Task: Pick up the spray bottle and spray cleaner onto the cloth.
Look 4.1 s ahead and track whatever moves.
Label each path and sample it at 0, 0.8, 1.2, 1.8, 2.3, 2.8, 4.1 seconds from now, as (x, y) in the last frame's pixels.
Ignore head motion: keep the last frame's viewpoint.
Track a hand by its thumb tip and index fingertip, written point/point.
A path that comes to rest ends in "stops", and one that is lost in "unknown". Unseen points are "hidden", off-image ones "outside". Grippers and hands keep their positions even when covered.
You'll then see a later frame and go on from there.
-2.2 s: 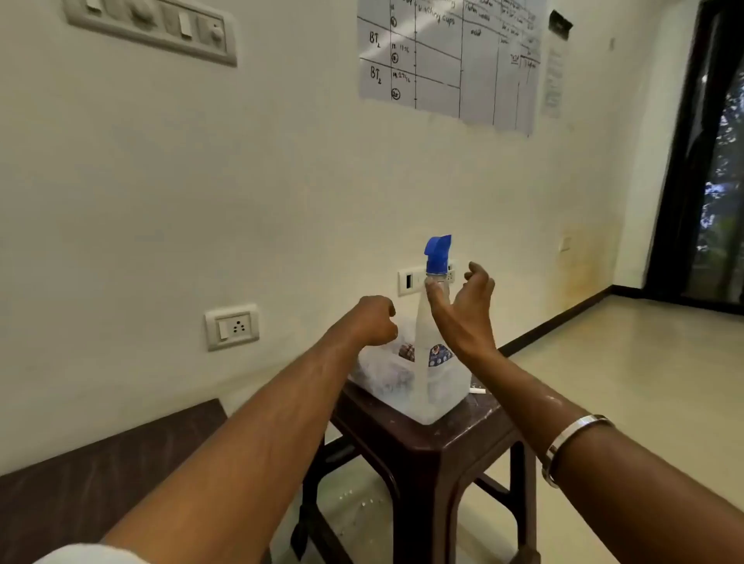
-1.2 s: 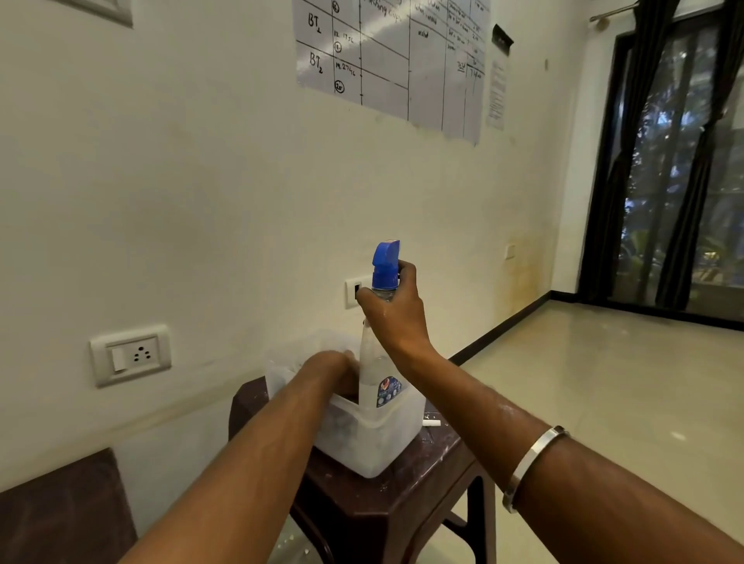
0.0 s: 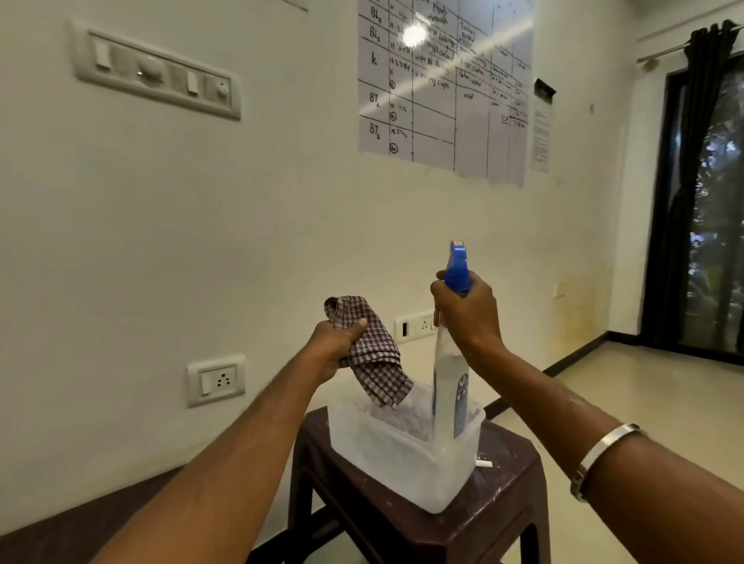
clear spray bottle with blue nozzle: (451, 363) (294, 488) (260, 507) (281, 502) (259, 534) (272, 549) outside
maroon and white checkered cloth: (371, 349) (262, 349) (226, 369) (227, 386) (215, 388) stops
left hand: (367, 322)/(358, 328) (256, 334)/(261, 321) (215, 363)/(237, 342) (195, 369)/(224, 339) (186, 371)/(214, 340) (183, 373)/(210, 343) (178, 374)/(204, 338)
right hand: (432, 282)/(438, 279) (244, 353)/(252, 369) (212, 368)/(211, 385) (235, 371)/(235, 395) (207, 401)/(209, 425) (207, 427)/(213, 448) (200, 523)/(210, 530)

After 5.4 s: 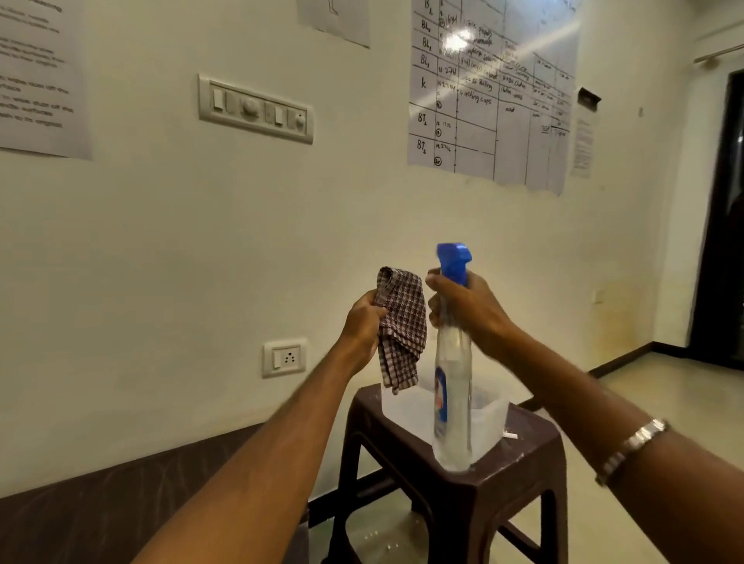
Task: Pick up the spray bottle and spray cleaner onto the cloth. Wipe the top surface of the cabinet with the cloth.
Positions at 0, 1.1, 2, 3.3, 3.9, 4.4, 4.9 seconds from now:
clear spray bottle with blue nozzle: (453, 359) (479, 370) (481, 367) hidden hidden hidden hidden
maroon and white checkered cloth: (401, 327) (430, 337) (395, 320) (263, 423) (246, 426) (245, 427) (240, 433)
left hand: (384, 312)/(395, 292) (415, 326)/(424, 311) (375, 313)/(386, 289) (153, 536)/(136, 510) (155, 540)/(143, 518) stops
right hand: (425, 276)/(426, 277) (463, 308)/(478, 312) (412, 310)/(398, 312) (273, 432)/(271, 404) (234, 438)/(251, 432) (236, 439)/(237, 427) (230, 447)/(231, 434)

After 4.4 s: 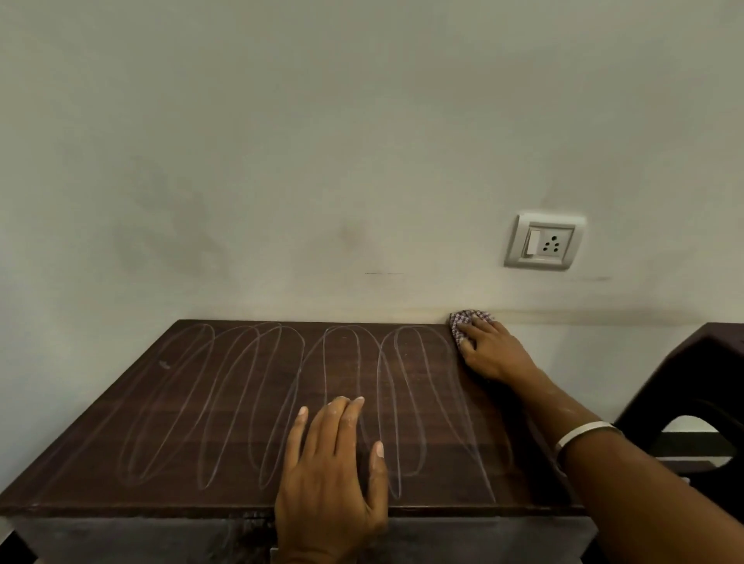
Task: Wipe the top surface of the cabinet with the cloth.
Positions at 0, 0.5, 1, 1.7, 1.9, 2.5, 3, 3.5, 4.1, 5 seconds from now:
maroon and white checkered cloth: (471, 327) (467, 333) (468, 345) (490, 361) (499, 362) (513, 384) (537, 415) (513, 424) (478, 415) (421, 379)
left hand: (381, 449)/(364, 408) (377, 449)/(363, 410) (377, 449)/(358, 412) (376, 448)/(356, 411) (377, 448)/(357, 412) (375, 449)/(355, 410) (372, 451)/(354, 404) (291, 443)/(280, 397) (281, 447)/(275, 397) (278, 443)/(271, 397)
right hand: (461, 338)/(458, 322) (454, 346)/(452, 329) (453, 359)/(452, 338) (476, 377)/(476, 355) (483, 377)/(486, 355) (493, 401)/(495, 373) (519, 436)/(520, 401) (492, 450)/(491, 411) (460, 437)/(461, 403) (400, 403)/(402, 373)

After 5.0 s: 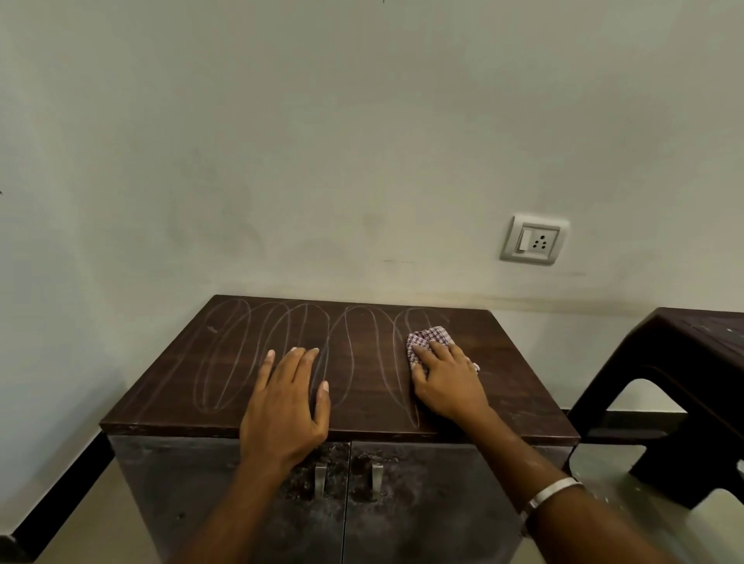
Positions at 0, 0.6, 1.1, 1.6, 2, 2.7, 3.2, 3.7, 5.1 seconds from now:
maroon and white checkered cloth: (431, 345) (427, 335) (421, 322) (431, 313) (438, 307) (410, 306) (420, 313) (418, 329) (520, 370)
left hand: (325, 383)/(314, 352) (325, 383)/(314, 351) (327, 383)/(315, 353) (298, 379)/(292, 348) (301, 380)/(294, 351) (300, 380)/(294, 352) (300, 380)/(292, 353) (299, 381)/(290, 351) (296, 381)/(287, 349)
right hand: (415, 362)/(415, 341) (414, 350)/(413, 332) (407, 335)/(406, 319) (415, 324)/(416, 311) (425, 318)/(428, 306) (395, 314)/(396, 303) (406, 325)/(407, 311) (403, 343)/(405, 326) (502, 383)/(505, 363)

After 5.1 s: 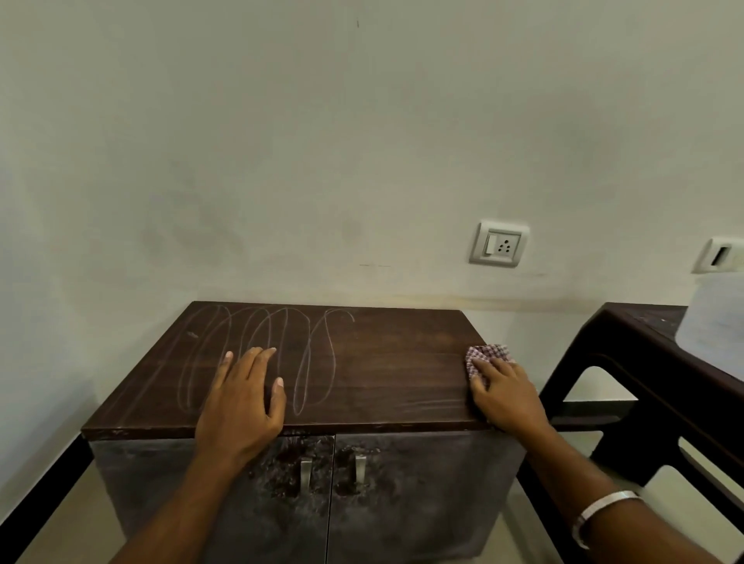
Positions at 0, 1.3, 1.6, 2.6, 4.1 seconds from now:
maroon and white checkered cloth: (489, 362) (361, 357) (302, 346) (308, 326) (269, 305)
left hand: (281, 378)/(271, 349) (220, 376)/(215, 348) (219, 376)/(215, 347) (219, 374)/(214, 345) (191, 379)/(190, 351)
right hand: (474, 375)/(476, 357) (342, 371)/(350, 349) (280, 362)/(288, 340) (292, 340)/(297, 322) (250, 317)/(255, 305)

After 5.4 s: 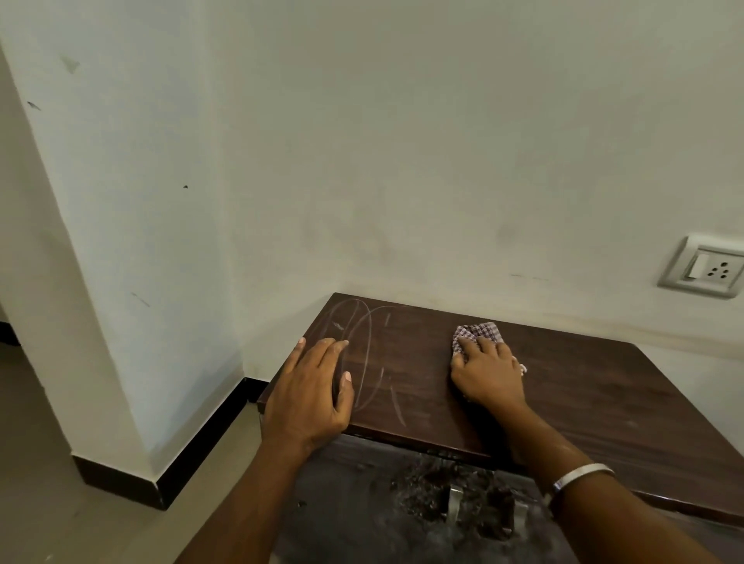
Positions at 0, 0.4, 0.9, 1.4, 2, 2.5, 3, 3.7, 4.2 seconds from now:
maroon and white checkered cloth: (478, 342) (401, 357) (579, 384) (428, 368) (404, 362) (346, 335) (403, 324) (400, 307) (390, 301)
left hand: (348, 374)/(345, 344) (346, 375)/(342, 344) (341, 371)/(342, 341) (324, 365)/(323, 338) (316, 364)/(317, 337) (314, 362)/(315, 335) (318, 364)/(318, 335) (319, 362)/(319, 334) (317, 362)/(316, 327)
right hand: (457, 352)/(462, 334) (380, 376)/(383, 350) (556, 395)/(563, 372) (401, 382)/(410, 356) (385, 378)/(389, 352) (324, 350)/(330, 330) (383, 336)/(389, 318) (382, 318)/(388, 304) (375, 310)/(381, 296)

